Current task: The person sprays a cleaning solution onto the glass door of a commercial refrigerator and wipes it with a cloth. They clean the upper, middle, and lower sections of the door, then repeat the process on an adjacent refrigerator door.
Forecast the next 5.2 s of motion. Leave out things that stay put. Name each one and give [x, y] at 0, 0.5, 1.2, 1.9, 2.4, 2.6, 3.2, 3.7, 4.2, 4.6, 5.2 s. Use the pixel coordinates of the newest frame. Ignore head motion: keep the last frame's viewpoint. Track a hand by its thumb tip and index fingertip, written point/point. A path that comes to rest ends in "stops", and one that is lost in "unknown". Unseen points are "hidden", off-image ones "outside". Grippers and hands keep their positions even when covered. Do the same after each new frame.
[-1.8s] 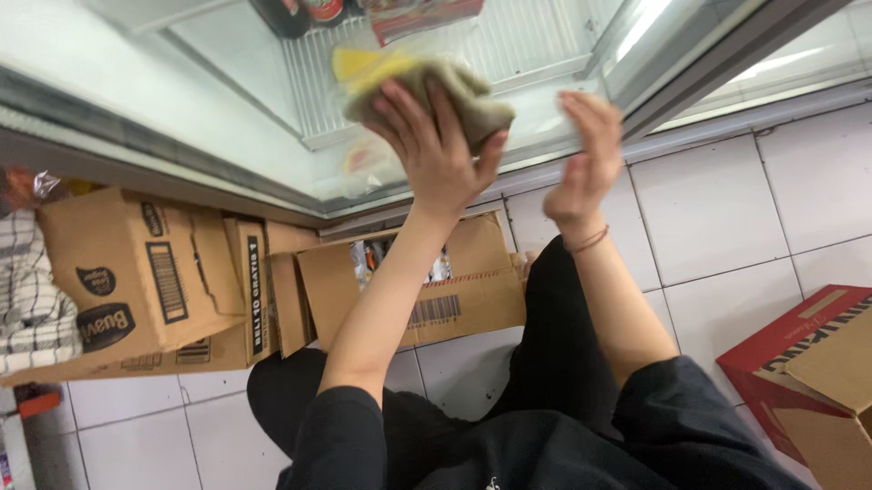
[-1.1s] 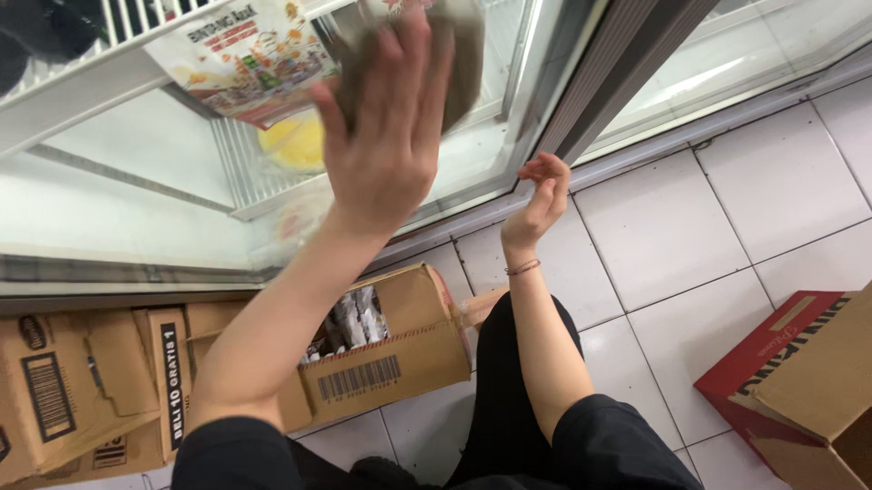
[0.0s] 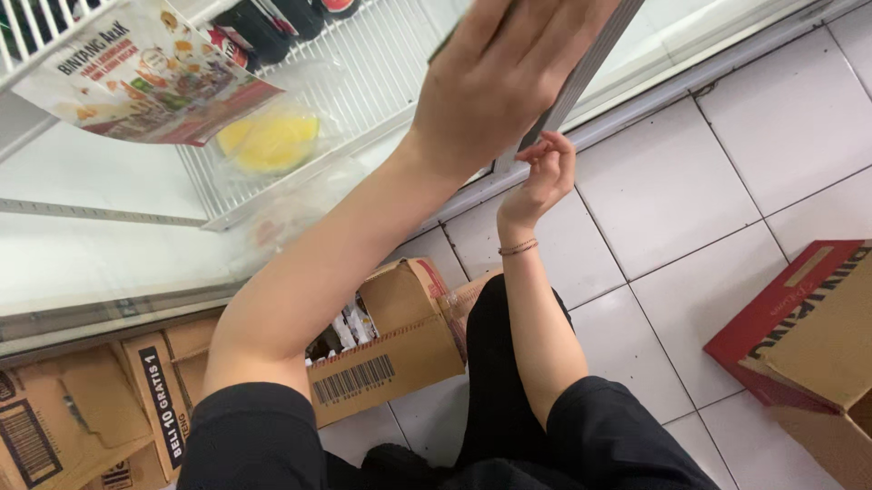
olive green cloth: [443, 44] [478, 176] [433, 157] [375, 178] [287, 236] [254, 258] [186, 233] outside outside [56, 371] outside
left hand: [530, 60]/[577, 8] [454, 209]/[458, 198] [401, 186]/[425, 164] [365, 193]/[390, 178] [144, 208]/[133, 172] [271, 252]/[291, 240] [248, 239]/[231, 222] [46, 291]/outside [55, 316]/outside [148, 345]/[74, 344] outside
right hand: [556, 153]/[541, 135] [616, 175]/[600, 152] [551, 177]/[535, 161] [438, 222]/[435, 206] [368, 252]/[370, 240] [356, 257]/[357, 245] [326, 278]/[326, 270] [312, 297]/[309, 290] [295, 321]/[293, 314] [233, 346]/[236, 332] outside

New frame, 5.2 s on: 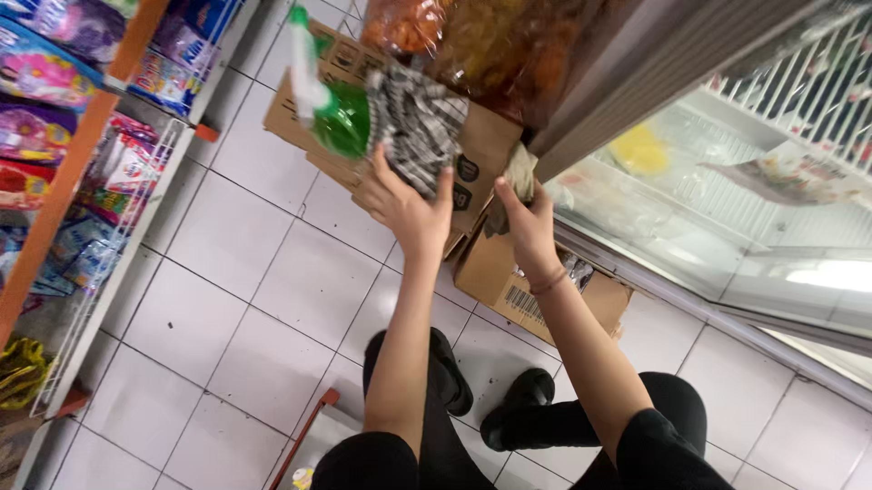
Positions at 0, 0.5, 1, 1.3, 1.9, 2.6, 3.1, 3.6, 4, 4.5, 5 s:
olive green cloth: [515, 184] [495, 182] [475, 180] [463, 179] [463, 179] [463, 179] [463, 179] [463, 179] hidden hidden hidden
black and white checkered towel: [416, 129] [423, 163] [500, 196] [804, 278] hidden hidden hidden hidden hidden hidden hidden
left hand: [448, 168]/[380, 146] [409, 192]/[388, 170] [562, 358]/[501, 214] unknown
right hand: [501, 183]/[502, 175] [465, 199]/[482, 149] [656, 112]/[515, 119] unknown

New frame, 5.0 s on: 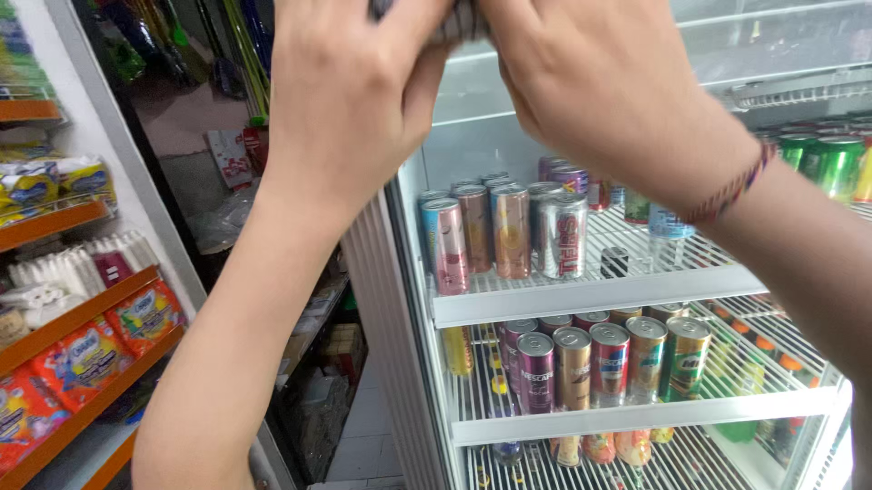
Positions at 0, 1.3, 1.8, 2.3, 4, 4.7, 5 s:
black and white checkered towel: [450, 19] [741, 13] [846, 176] hidden [630, 329] [421, 382] outside
left hand: [431, 63]/[448, 5] [782, 54]/outside outside unknown

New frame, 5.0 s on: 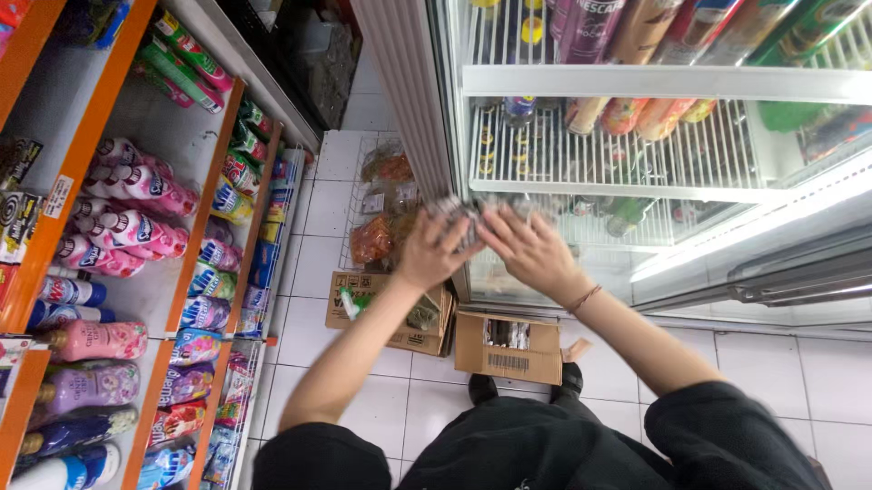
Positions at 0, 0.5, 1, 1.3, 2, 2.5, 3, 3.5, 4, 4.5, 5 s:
black and white checkered towel: [477, 220] [592, 81] [555, 230] [735, 96] [746, 217] [845, 219] outside [768, 248] [687, 212] [536, 206] [471, 218]
left hand: [479, 229]/[496, 227] [568, 124]/[606, 105] [553, 250]/[577, 241] [701, 121]/[759, 85] [757, 239]/[794, 228] [828, 239]/outside outside [772, 268]/[818, 258] [687, 241]/[726, 230] [539, 231]/[561, 228] [462, 244]/[473, 233]
right hand: [506, 235]/[480, 212] [640, 126]/[649, 60] [574, 249]/[574, 237] [771, 141]/[777, 77] [747, 238]/[756, 221] [845, 245]/[857, 216] outside [767, 279]/[775, 246] [684, 239]/[684, 225] [552, 238]/[543, 222] [485, 244]/[473, 228]

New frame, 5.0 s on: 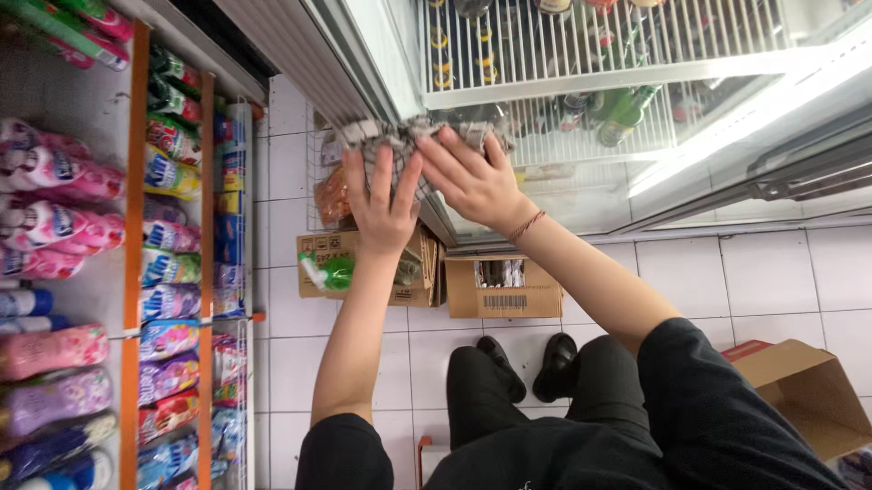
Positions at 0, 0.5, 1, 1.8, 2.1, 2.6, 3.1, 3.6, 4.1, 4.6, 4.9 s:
black and white checkered towel: [416, 136] [453, 211] [488, 173] [638, 185] [685, 128] [729, 139] [673, 196] [650, 209] [651, 181] [578, 178] [556, 223]
left hand: [410, 174]/[419, 156] [465, 222]/[455, 209] [521, 173]/[509, 182] [653, 193]/[671, 187] [710, 139]/[737, 136] [746, 153]/[774, 149] [678, 205]/[693, 193] [647, 220]/[661, 210] [650, 202]/[663, 192] [586, 205]/[596, 197] [561, 230]/[574, 223]
right hand: [440, 170]/[420, 150] [477, 220]/[459, 206] [600, 196]/[612, 186] [710, 185]/[748, 176] [732, 179]/[781, 180] [727, 196]/[783, 188] [720, 220]/[761, 202] [700, 237]/[728, 221] [663, 240]/[683, 221] [636, 241]/[652, 222] [609, 242]/[615, 227]

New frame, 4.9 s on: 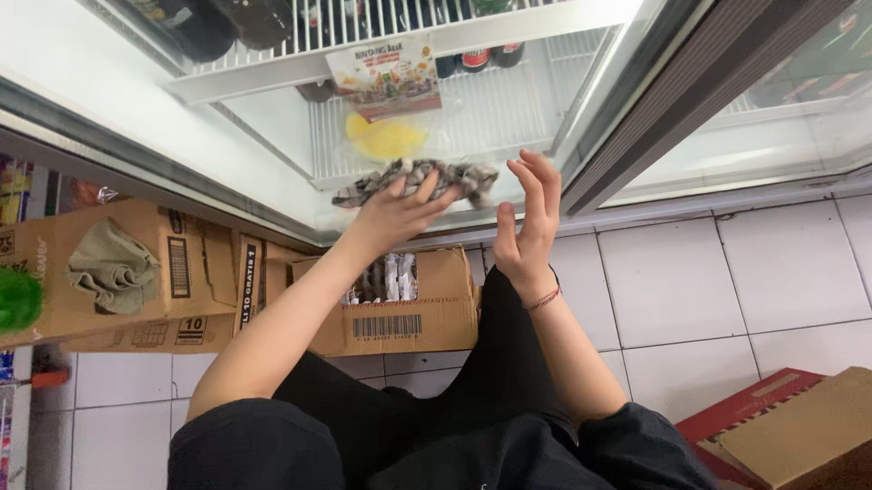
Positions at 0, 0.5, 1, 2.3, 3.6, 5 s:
black and white checkered towel: [420, 182] [369, 123] [209, 130] [236, 211] [396, 151] [567, 188]
left hand: [433, 197]/[453, 180] [386, 155]/[391, 136] [265, 141]/[267, 133] [265, 209]/[219, 214] [406, 187]/[416, 175] [558, 199]/[578, 188]
right hand: [505, 200]/[513, 164] [428, 221]/[417, 191] [390, 231]/[377, 207] [371, 253]/[359, 234] [487, 255]/[485, 236] [583, 268]/[586, 250]

